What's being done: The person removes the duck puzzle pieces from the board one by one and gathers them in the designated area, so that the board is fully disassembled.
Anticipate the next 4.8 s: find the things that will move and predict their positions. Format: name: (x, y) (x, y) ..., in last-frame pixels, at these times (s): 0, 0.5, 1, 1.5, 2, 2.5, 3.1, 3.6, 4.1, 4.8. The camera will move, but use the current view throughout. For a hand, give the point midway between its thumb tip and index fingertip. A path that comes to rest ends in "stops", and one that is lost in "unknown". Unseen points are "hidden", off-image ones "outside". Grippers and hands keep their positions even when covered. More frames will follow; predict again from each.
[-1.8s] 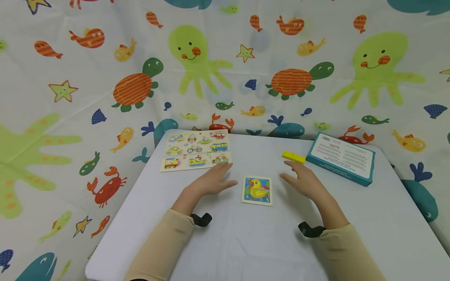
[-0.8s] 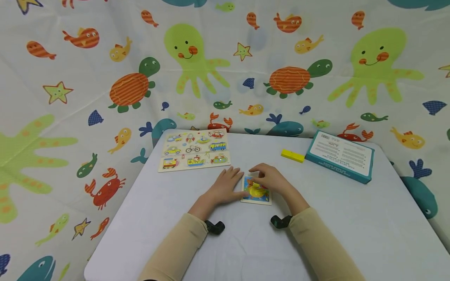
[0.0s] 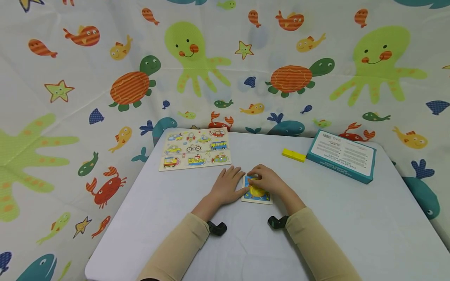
blue puzzle piece with orange duck beak: (249, 180) (249, 180) (249, 180) (249, 178) (251, 178) (262, 174) (285, 174) (289, 176) stops
right hand: (244, 179) (245, 179) (246, 178) (246, 177) (248, 175) (260, 171) (283, 172) (288, 174) stops

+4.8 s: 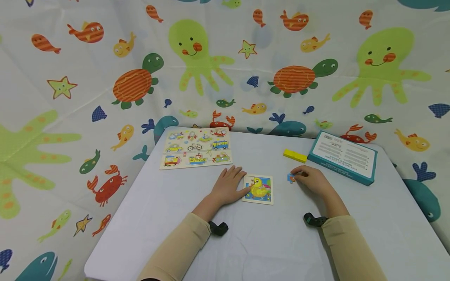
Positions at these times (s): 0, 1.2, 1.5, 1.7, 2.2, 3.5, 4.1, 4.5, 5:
right hand: (290, 175) (257, 173) (252, 176) (251, 177) (249, 179) (251, 178) stops

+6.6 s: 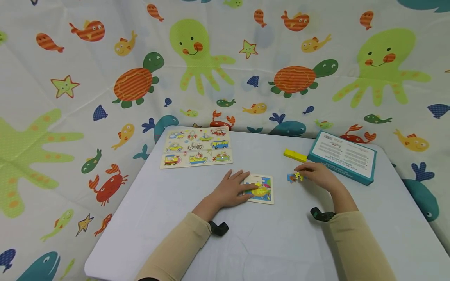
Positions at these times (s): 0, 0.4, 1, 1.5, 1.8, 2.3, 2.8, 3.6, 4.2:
right hand: (294, 172) (300, 175) (298, 176) (298, 176) (297, 175) (291, 172) (275, 174) (263, 180) (264, 181)

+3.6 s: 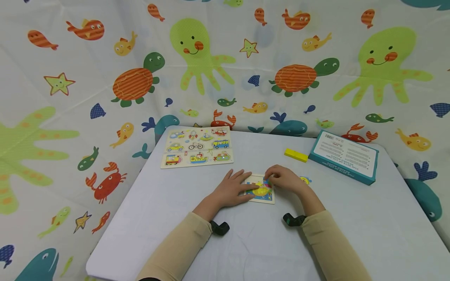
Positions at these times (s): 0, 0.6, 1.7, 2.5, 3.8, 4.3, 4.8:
blue corner puzzle piece: (267, 182) (268, 182) (267, 181) (266, 180) (291, 173) (308, 176) (316, 178)
right hand: (264, 180) (265, 181) (263, 180) (263, 176) (287, 170) (304, 171) (313, 174)

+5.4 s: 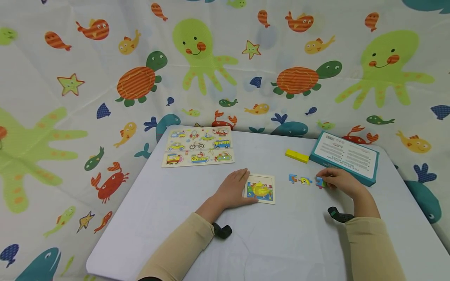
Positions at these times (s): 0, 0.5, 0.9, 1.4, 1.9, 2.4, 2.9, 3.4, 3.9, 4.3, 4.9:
right hand: (317, 177) (316, 178) (315, 177) (301, 172) (272, 173) (253, 179) (250, 182) stops

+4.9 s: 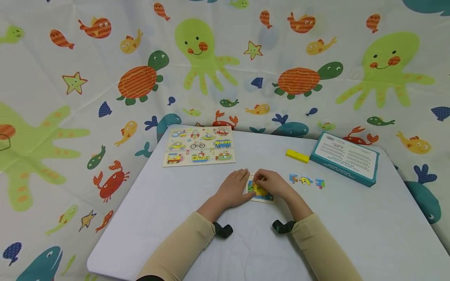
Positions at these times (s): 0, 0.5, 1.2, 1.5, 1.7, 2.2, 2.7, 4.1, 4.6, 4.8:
blue and yellow puzzle piece with duck chest: (253, 186) (258, 183) (284, 182) (291, 184) (295, 186) (295, 189) (295, 189) (296, 190) hidden hidden
right hand: (252, 182) (257, 179) (283, 178) (290, 180) (294, 183) (295, 186) (295, 186) (284, 180) (265, 178) (260, 179)

